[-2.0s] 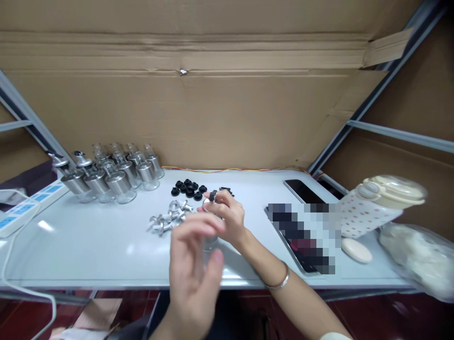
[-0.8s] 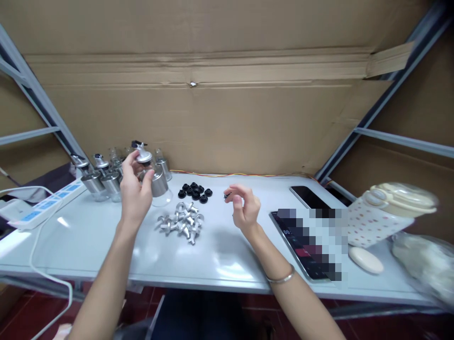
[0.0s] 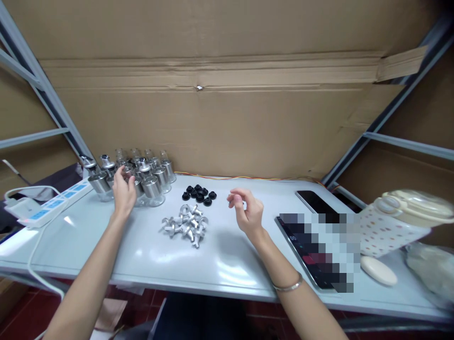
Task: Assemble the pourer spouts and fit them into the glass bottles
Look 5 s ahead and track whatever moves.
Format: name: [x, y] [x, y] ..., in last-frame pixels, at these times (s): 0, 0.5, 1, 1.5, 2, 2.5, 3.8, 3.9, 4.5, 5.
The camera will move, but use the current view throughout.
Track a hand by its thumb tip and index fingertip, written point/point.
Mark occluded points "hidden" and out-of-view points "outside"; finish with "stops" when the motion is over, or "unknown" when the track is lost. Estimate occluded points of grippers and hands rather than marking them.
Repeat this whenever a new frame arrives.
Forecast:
steel-sleeved glass bottle without pourer: [133, 185] [162, 187] [155, 187] [178, 191] [226, 233] [215, 198] stops
left hand: [133, 177]/[125, 166] [158, 174]/[154, 166] [153, 177]/[148, 168] [173, 174]/[168, 163] [235, 226]/[238, 212] [199, 192]/[202, 192] [216, 219]/[223, 216] [224, 226]/[232, 224] [230, 241]/[232, 229] [225, 234]/[230, 230]
right hand: [236, 197]/[230, 195] [239, 195]/[232, 194] [237, 195]/[231, 195] [241, 192]/[234, 193] [250, 185]/[244, 186] [234, 190]/[232, 194] [224, 197]/[225, 195] [226, 199]/[228, 201] [227, 219]/[228, 220] [236, 199]/[238, 210]

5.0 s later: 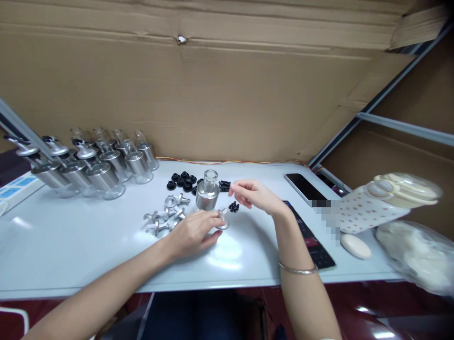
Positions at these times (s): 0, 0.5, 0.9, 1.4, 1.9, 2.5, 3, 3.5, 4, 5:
tiny black plastic spout tip: hidden hidden [238, 200] [228, 205] [229, 207] [231, 210] [232, 214] [233, 215] [231, 215] hidden
left hand: [218, 230]/[224, 226] [212, 226]/[221, 227] [219, 230]/[224, 221] [223, 234]/[226, 220] [222, 234]/[226, 221] [221, 235]/[227, 221] [220, 236]/[230, 222] [222, 239]/[230, 226] [224, 241]/[229, 226] [185, 189]/[193, 184]
right hand: [229, 189]/[231, 200] [243, 206]/[239, 205] [239, 199]/[240, 197] [229, 211]/[226, 203] [229, 215]/[221, 202] [233, 220]/[220, 205] [235, 214]/[217, 209] [234, 214]/[220, 215] [230, 213]/[222, 217] [218, 212]/[216, 208]

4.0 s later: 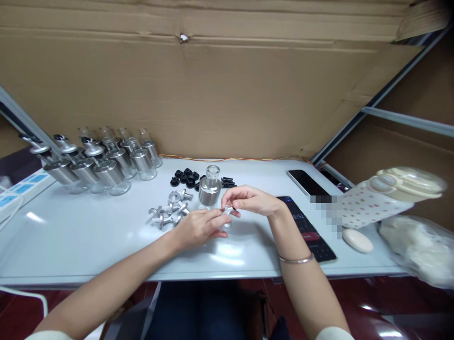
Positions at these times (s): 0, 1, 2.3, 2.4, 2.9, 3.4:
silver metal pourer spout: [226, 213] [219, 209] [218, 209] [218, 209] [222, 209] [225, 233]
round black stopper: hidden hidden hidden hidden [185, 196] [205, 234]
left hand: [227, 233]/[232, 219] [189, 185]/[196, 180] [186, 189]/[192, 187] [185, 188]/[192, 184] [181, 199]/[186, 192] [201, 238]/[202, 232]
right hand: [233, 207]/[225, 210] [221, 206]/[219, 202] [220, 206]/[220, 202] [220, 205]/[220, 201] [223, 204]/[223, 204] [232, 237]/[229, 234]

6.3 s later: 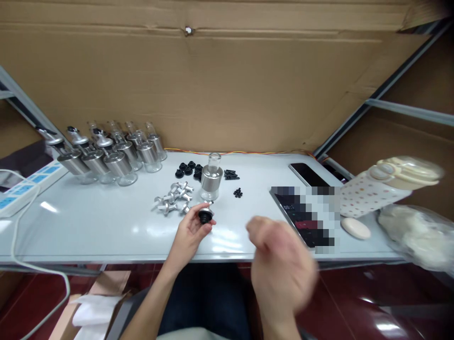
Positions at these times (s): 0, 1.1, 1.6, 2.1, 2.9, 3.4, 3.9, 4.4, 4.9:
silver metal pourer spout: [207, 211] [214, 222] [214, 223] [212, 225] [213, 226] [213, 226] [214, 215] [210, 213] [210, 216]
round black stopper: [205, 216] [214, 220] [214, 221] [212, 224] [213, 226] [213, 226] [213, 225] stops
left hand: [213, 222]/[208, 206] [215, 225]/[218, 213] [213, 224]/[218, 216] [212, 226]/[217, 217] [213, 230]/[219, 220] [212, 230]/[217, 220] [214, 229]/[210, 218] [217, 229]/[219, 217] [216, 229]/[218, 219]

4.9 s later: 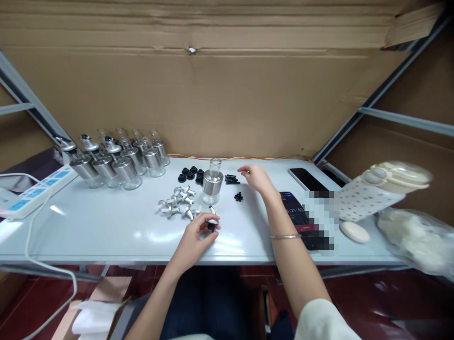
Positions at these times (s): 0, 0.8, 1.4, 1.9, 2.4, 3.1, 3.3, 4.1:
silver metal pourer spout: [212, 218] [241, 208] [227, 195] [219, 190] [220, 192] stops
round black stopper: [211, 227] [236, 213] [225, 200] [217, 196] [218, 200] stops
slim black spout flip cap: hidden hidden hidden [235, 173] [229, 181] [226, 185] stops
left hand: [218, 231]/[220, 221] [241, 219]/[246, 211] [230, 204]/[231, 196] [220, 197]/[222, 195] [220, 202]/[222, 184] [221, 204]/[227, 181] [221, 203]/[227, 181] [221, 203]/[224, 180]
right hand: [246, 173]/[238, 172] [236, 175]/[233, 177] [234, 177]/[231, 178] [234, 173]/[236, 176] [228, 184]/[224, 179] [225, 186]/[223, 186] [225, 184]/[224, 184] [231, 188]/[222, 189]

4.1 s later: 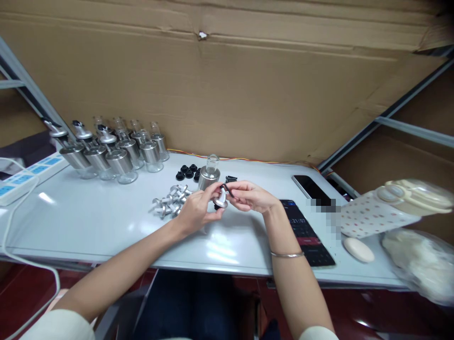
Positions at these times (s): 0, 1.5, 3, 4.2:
right hand: [232, 193]/[221, 193] [232, 202]/[220, 201] [232, 204]/[217, 203] [227, 186]/[222, 186]

